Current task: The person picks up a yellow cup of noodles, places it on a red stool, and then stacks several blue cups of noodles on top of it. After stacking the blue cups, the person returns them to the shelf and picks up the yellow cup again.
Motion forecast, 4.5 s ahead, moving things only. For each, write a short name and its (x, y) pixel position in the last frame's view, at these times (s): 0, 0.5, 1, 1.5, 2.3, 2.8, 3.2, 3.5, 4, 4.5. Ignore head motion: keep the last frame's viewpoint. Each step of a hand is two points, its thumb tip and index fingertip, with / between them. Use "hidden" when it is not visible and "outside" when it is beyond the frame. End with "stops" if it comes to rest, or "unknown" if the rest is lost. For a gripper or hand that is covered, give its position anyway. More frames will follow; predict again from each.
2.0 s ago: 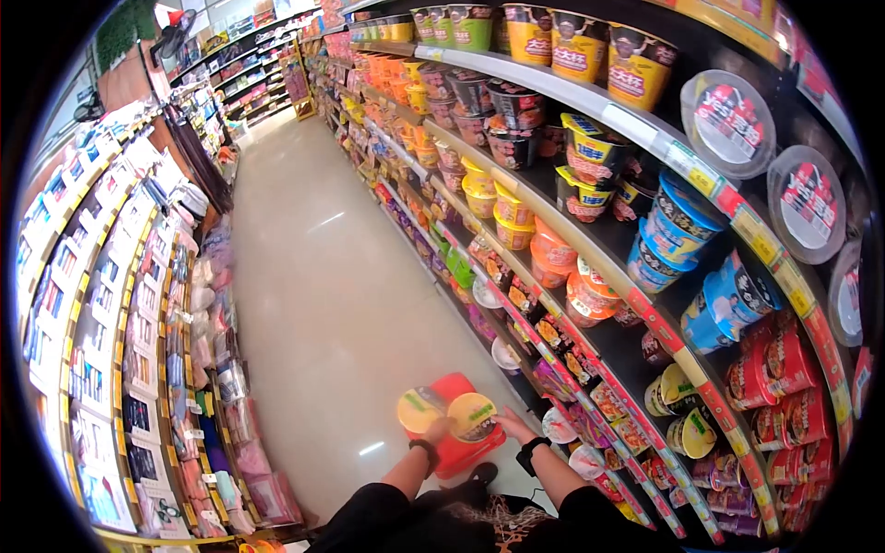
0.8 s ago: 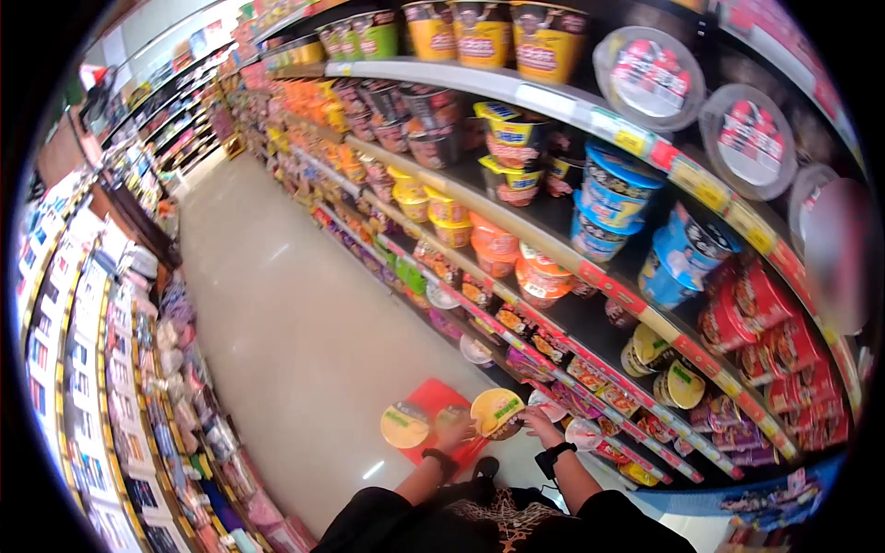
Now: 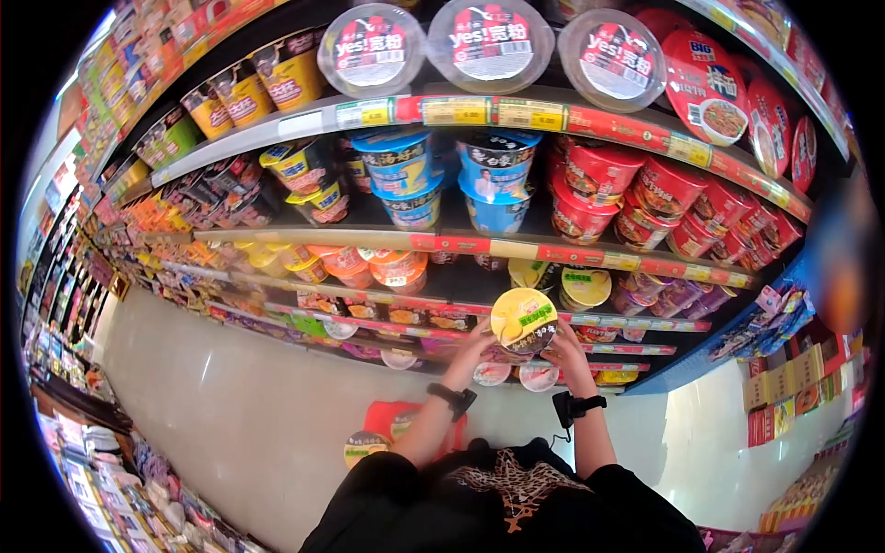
yellow-lidded noodle cup: (524, 321) (537, 295) (546, 283) (542, 287) (535, 284) stops
left hand: (493, 336)/(493, 320) (517, 305)/(516, 289) (525, 281)/(524, 269) (532, 288)/(522, 272) (523, 277)/(518, 265) (519, 287)/(516, 279) (518, 289)/(519, 279) (505, 297)/(508, 298) (425, 362)/(430, 364) (353, 426)/(349, 421)
right hand: (558, 336)/(558, 319) (566, 311)/(567, 296) (572, 293)/(575, 277) (560, 301)/(567, 277) (548, 299)/(550, 282) (546, 298)/(549, 280) (542, 299)/(547, 287) (533, 310)/(539, 303) (470, 350)/(464, 349) (409, 399)/(408, 400)

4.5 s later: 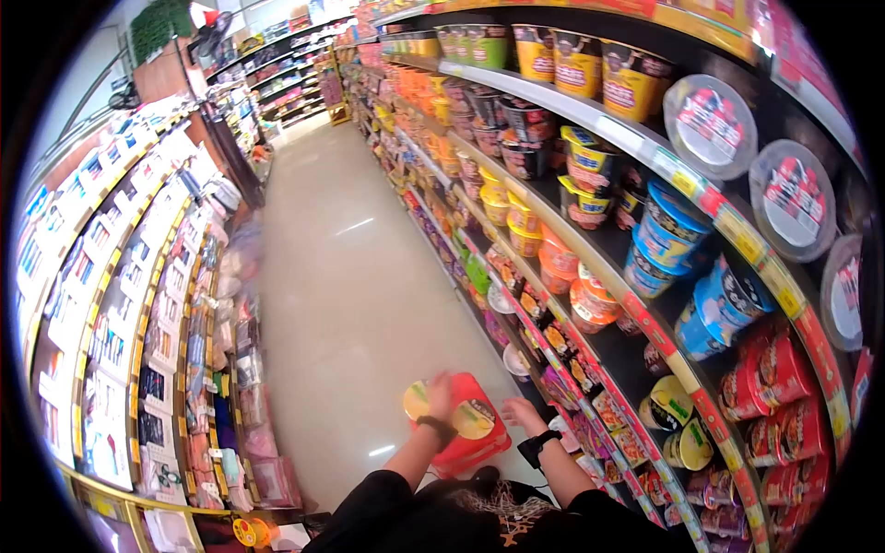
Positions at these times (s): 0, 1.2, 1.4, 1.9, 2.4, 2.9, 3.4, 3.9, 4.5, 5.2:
yellow-lidded noodle cup: (420, 401) (430, 402) (432, 402) (431, 404) (513, 415) (616, 441) (669, 467) (702, 464) (701, 457) (701, 447)
left hand: (448, 377)/(447, 371) (411, 404)/(403, 398) (411, 402)/(411, 398) (413, 406)/(415, 402) (484, 415)/(486, 405) (594, 434)/(602, 422) (650, 457)/(660, 446) (688, 456)/(708, 434) (699, 453)/(711, 432) (644, 434)/(648, 418)
right hand: (505, 400)/(502, 400) (447, 405)/(458, 398) (455, 409)/(463, 405) (453, 401)/(452, 405) (547, 431)/(541, 425) (631, 480)/(638, 461) (674, 512)/(687, 492) (707, 506)/(719, 486) (708, 489)/(721, 476) (682, 483)/(686, 465)

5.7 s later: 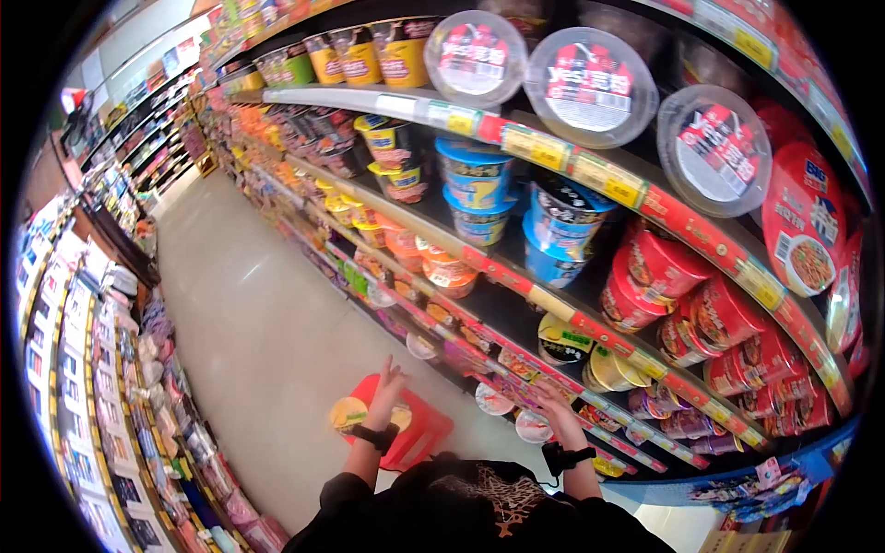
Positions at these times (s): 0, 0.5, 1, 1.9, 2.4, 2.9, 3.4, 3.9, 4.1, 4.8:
yellow-lidded noodle cup: (398, 416) (398, 416) (398, 416) (391, 413) (392, 414) (406, 439) (408, 433) (440, 385) (470, 382) (554, 361)
left hand: (403, 375)/(390, 356) (349, 396)/(332, 384) (332, 411)/(331, 405) (370, 419)/(374, 415) (359, 413)/(363, 414) (374, 437)/(382, 440) (370, 431)/(381, 429) (388, 392)/(401, 376) (416, 390)/(431, 375) (520, 370)/(531, 346)
right hand: (542, 397)/(535, 382) (470, 389)/(462, 379) (414, 394)/(411, 390) (389, 403)/(402, 395) (393, 405)/(403, 400) (411, 426)/(412, 427) (427, 429)/(422, 429) (477, 403)/(472, 385) (504, 409)/(504, 384) (582, 405)/(592, 371)

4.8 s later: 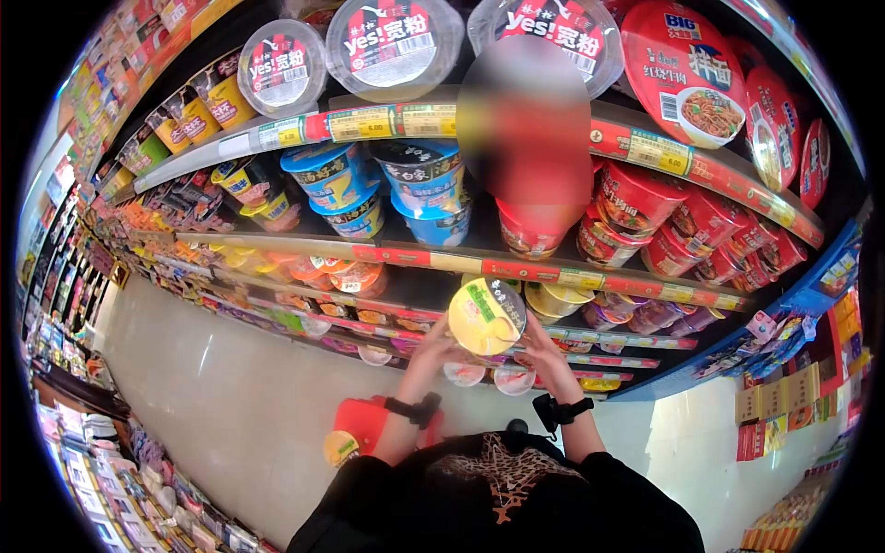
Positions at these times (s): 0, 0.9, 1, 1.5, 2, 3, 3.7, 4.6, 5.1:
yellow-lidded noodle cup: (487, 315) (492, 294) (491, 292) (492, 291) (491, 281) stops
yellow-lidded noodle cup: (342, 448) (342, 448) (342, 448) (342, 448) (342, 448) (342, 448) (342, 448) (349, 449) (377, 452)
left hand: (451, 341)/(454, 313) (467, 305)/(468, 280) (473, 299)/(472, 273) (471, 304)/(465, 283) (407, 343)/(404, 332) (311, 467)/(313, 462) (337, 475)/(332, 470) (354, 468)/(339, 464) (366, 459)/(365, 458)
right hand: (527, 347)/(526, 310) (535, 319)/(529, 294) (531, 317)/(526, 292) (520, 318)/(518, 295) (465, 345)/(453, 334) (361, 417)/(358, 419) (360, 439)/(365, 434) (361, 444)/(359, 437) (391, 453)/(387, 442)

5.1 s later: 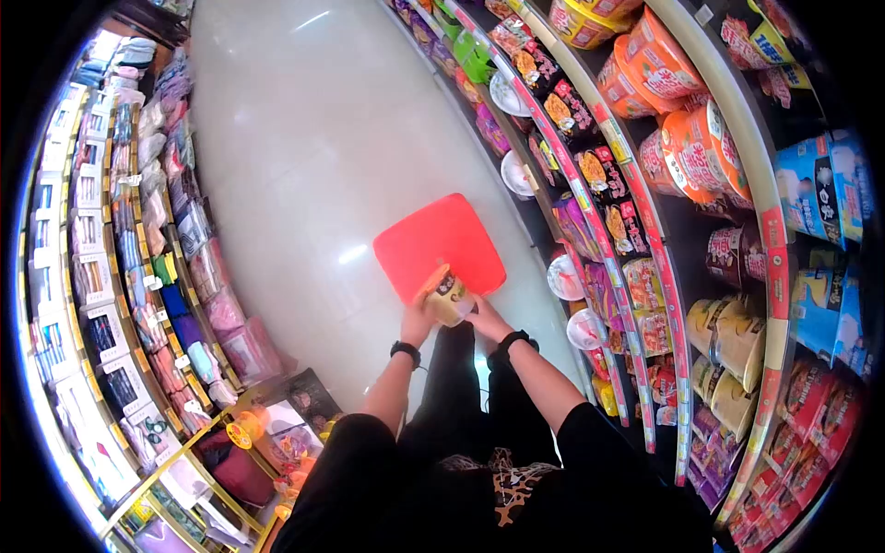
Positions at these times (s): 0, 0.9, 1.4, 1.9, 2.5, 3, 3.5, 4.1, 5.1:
yellow-lidded noodle cup: (447, 297) (474, 282) (625, 297) (711, 380) (715, 388) (718, 376) (734, 369) (735, 362) (731, 351)
left hand: (435, 302)/(430, 293) (451, 301)/(444, 279) (613, 358)/(607, 287) (700, 428)/(727, 375) (713, 416)/(736, 369) (722, 391)/(726, 363) (745, 387)/(752, 355) (744, 373)/(751, 344) (561, 357)/(570, 314)
right hand: (462, 314)/(465, 293) (501, 306)/(504, 291) (662, 347)/(658, 318) (720, 424)/(709, 391) (725, 429)/(707, 401) (730, 417)/(714, 404) (740, 408)/(737, 391) (739, 408)/(741, 386) (701, 448)/(697, 433)

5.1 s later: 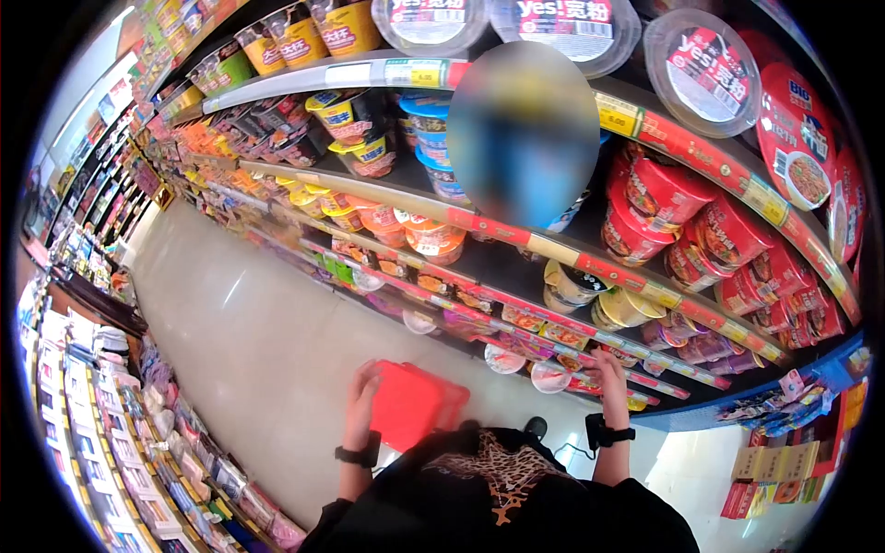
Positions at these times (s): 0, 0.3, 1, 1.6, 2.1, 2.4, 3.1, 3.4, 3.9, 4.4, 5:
left hand: (377, 379)/(376, 361) (388, 382)/(388, 365) (444, 377)/(438, 359) (404, 328)/(405, 315) (347, 291)/(353, 278) (357, 276)/(363, 264) (365, 274)/(369, 263) (354, 274)/(360, 263) (344, 287)/(351, 277) (377, 275)/(386, 262) (498, 188)/(498, 133)
right hand: (602, 357)/(593, 352) (579, 358)/(572, 354) (593, 352)/(585, 348) (553, 335)/(548, 328) (477, 277)/(473, 275) (523, 246)/(512, 248) (542, 254)/(531, 254) (511, 256)/(501, 261) (500, 263)/(492, 273) (481, 258)/(471, 264) (580, 193)/(593, 173)

